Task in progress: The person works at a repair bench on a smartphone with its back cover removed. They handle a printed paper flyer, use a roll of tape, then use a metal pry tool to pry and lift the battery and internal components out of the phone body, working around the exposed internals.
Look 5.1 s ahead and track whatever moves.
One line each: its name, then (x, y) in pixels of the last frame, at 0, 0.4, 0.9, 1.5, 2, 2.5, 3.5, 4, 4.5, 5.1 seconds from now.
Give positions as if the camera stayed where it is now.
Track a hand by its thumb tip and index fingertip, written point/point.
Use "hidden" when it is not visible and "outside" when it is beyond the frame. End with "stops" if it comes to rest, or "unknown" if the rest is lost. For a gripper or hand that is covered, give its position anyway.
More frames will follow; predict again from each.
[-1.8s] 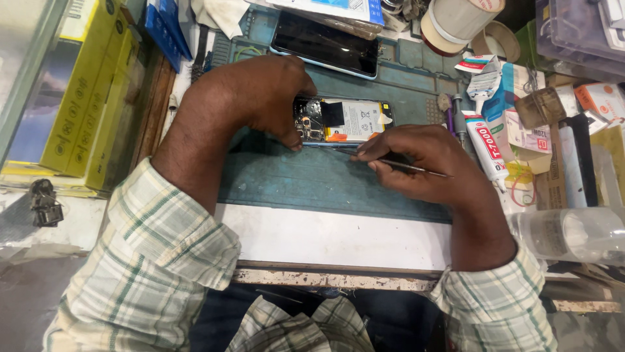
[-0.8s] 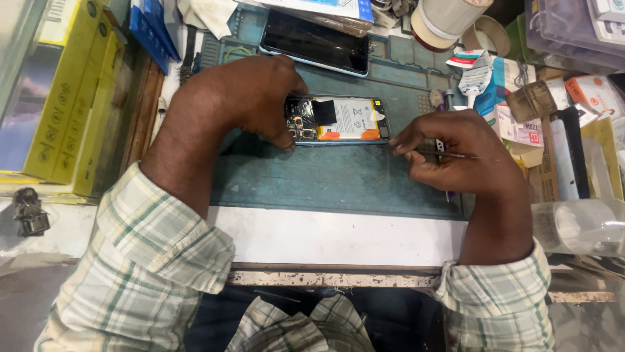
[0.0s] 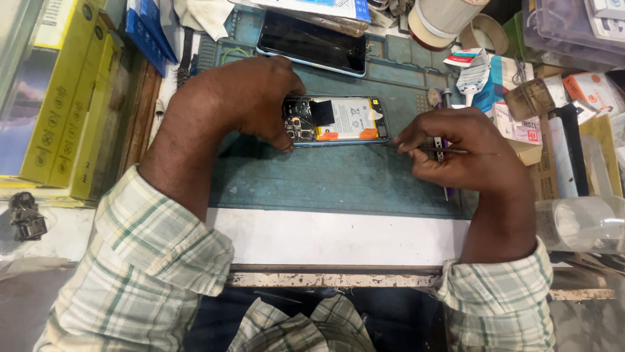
opened smartphone with exposed battery: (335, 120) (335, 121) (344, 120) (343, 121) (344, 119) (345, 119) (344, 119) (344, 120) (344, 120) (349, 121)
thin metal pry tool: (439, 150) (418, 154) (397, 163) (392, 160) (387, 164) (384, 164) (387, 166) (392, 163) (382, 167) (427, 125)
left hand: (282, 150)/(294, 98) (285, 150)/(296, 98) (296, 160)/(299, 107) (291, 162)/(306, 103) (293, 160)/(307, 109) (294, 159)/(307, 105) (293, 160)/(307, 100) (294, 159)/(308, 100) (295, 158)/(309, 105) (308, 162)/(315, 106)
right hand: (407, 161)/(410, 150) (389, 164)/(387, 153) (372, 172)/(367, 161) (368, 169)/(367, 160) (364, 171)/(361, 161) (363, 173)/(363, 163) (364, 174)/(363, 162) (367, 174)/(363, 162) (365, 173)/(358, 163) (398, 111)/(391, 103)

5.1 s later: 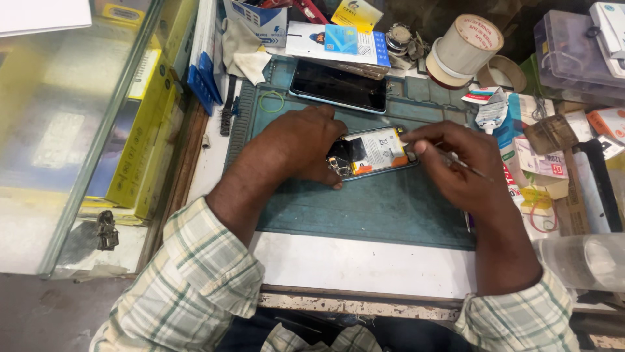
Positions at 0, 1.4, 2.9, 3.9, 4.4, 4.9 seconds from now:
opened smartphone with exposed battery: (371, 153) (347, 172) (338, 153) stops
thin metal pry tool: (447, 157) (446, 145) (452, 136) (434, 158) (437, 159) (458, 150)
left hand: (331, 190)/(339, 138) (345, 206)/(351, 146) (329, 182)/(335, 134) (327, 180)/(333, 129) (326, 181)/(336, 131) (330, 176)/(326, 128)
right hand: (418, 144)/(411, 136) (437, 139)/(426, 131) (412, 143)/(408, 148) (396, 171)/(392, 164) (401, 170)/(398, 163) (423, 160)/(422, 155)

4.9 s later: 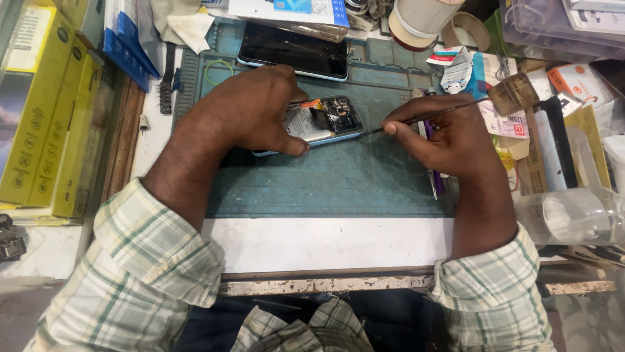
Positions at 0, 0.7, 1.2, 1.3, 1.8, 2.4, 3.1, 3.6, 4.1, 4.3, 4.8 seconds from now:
thin metal pry tool: (425, 116) (397, 144) (395, 146) (398, 146) (410, 149) (413, 148) (419, 161) (421, 168) (427, 156) stops
left hand: (297, 152)/(289, 101) (297, 154)/(295, 103) (297, 155)/(298, 103) (297, 155)/(300, 104) (297, 157)/(295, 104) (298, 165)/(303, 104) stops
right hand: (390, 129)/(389, 124) (360, 155)/(352, 145) (359, 154)/(353, 144) (363, 153)/(359, 143) (378, 166)/(375, 164) (377, 167)/(376, 168) (386, 180)/(376, 178) (396, 191)/(376, 187) (399, 178)/(381, 173) (397, 183)/(378, 177) (399, 184)/(383, 179)

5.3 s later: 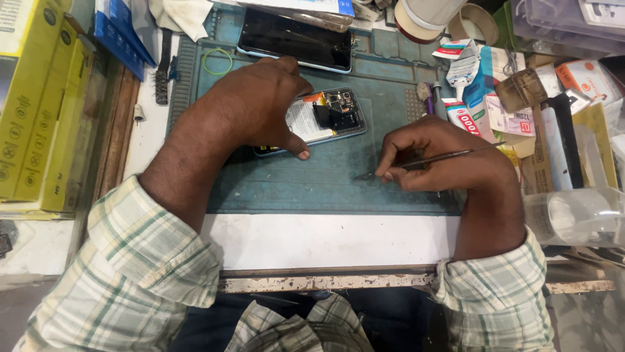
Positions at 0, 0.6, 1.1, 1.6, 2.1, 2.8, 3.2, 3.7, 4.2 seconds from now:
thin metal pry tool: (428, 160) (430, 158) (430, 156) (440, 152) (451, 127) (435, 123) (406, 129) (397, 131) (398, 131)
right hand: (401, 186)/(385, 180) (396, 181)/(385, 176) (396, 180)/(385, 175) (402, 171)/(392, 167) (405, 125)/(402, 116) (394, 130)/(393, 124) (377, 120)/(376, 108) (373, 123)/(370, 106) (375, 125)/(367, 105)

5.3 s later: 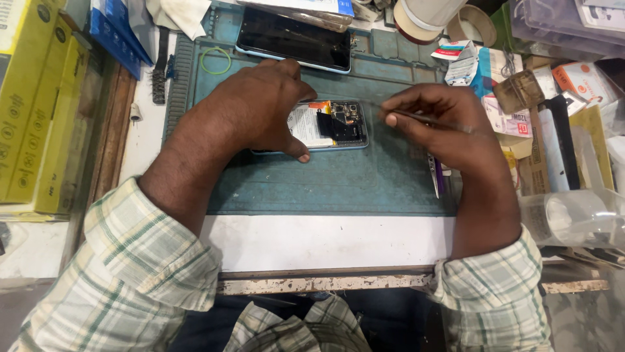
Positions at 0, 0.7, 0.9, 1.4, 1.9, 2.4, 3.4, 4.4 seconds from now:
thin metal pry tool: (420, 117) (420, 116) (405, 128) (400, 133) (409, 132) (404, 133) (405, 132) (400, 140)
left hand: (301, 165)/(309, 96) (301, 164)/(308, 97) (300, 163)/(309, 97) (300, 166)/(310, 101) (291, 138)/(297, 88) (272, 132)/(263, 100) (268, 131)/(268, 99) (270, 136)/(270, 99)
right hand: (390, 123)/(386, 110) (382, 137)/(372, 136) (372, 143)/(361, 141) (364, 150)/(353, 142) (369, 148)/(358, 139) (368, 147)/(359, 140) (367, 147)/(359, 140) (361, 153)/(351, 145)

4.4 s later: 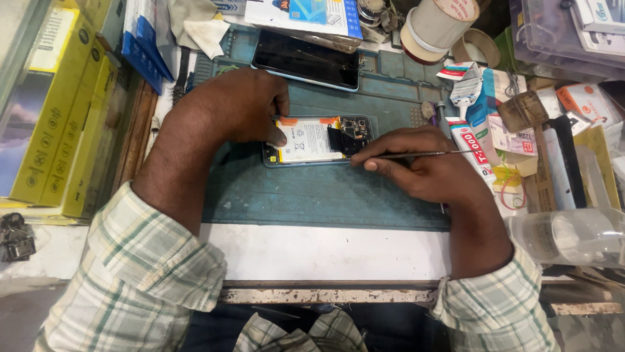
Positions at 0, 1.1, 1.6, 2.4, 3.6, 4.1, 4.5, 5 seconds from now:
opened smartphone with exposed battery: (317, 141) (322, 139) (319, 139) (319, 140) (326, 139) (325, 140) (327, 140) (332, 141)
thin metal pry tool: (405, 155) (383, 189) (397, 158) (402, 149) (355, 215) (374, 168) (401, 171) (394, 194)
left hand: (279, 149)/(280, 114) (285, 148)/(284, 116) (284, 149)/(284, 116) (282, 149)/(283, 116) (288, 148)/(288, 115) (290, 148)/(288, 118) (290, 149)/(289, 118) (295, 153)/(295, 119)
right hand: (367, 167)/(357, 159) (361, 186)/(350, 175) (360, 168)/(349, 158) (357, 161)/(352, 147) (339, 202)/(332, 187) (378, 154)/(363, 142) (359, 165)/(350, 159) (349, 191)/(342, 175)

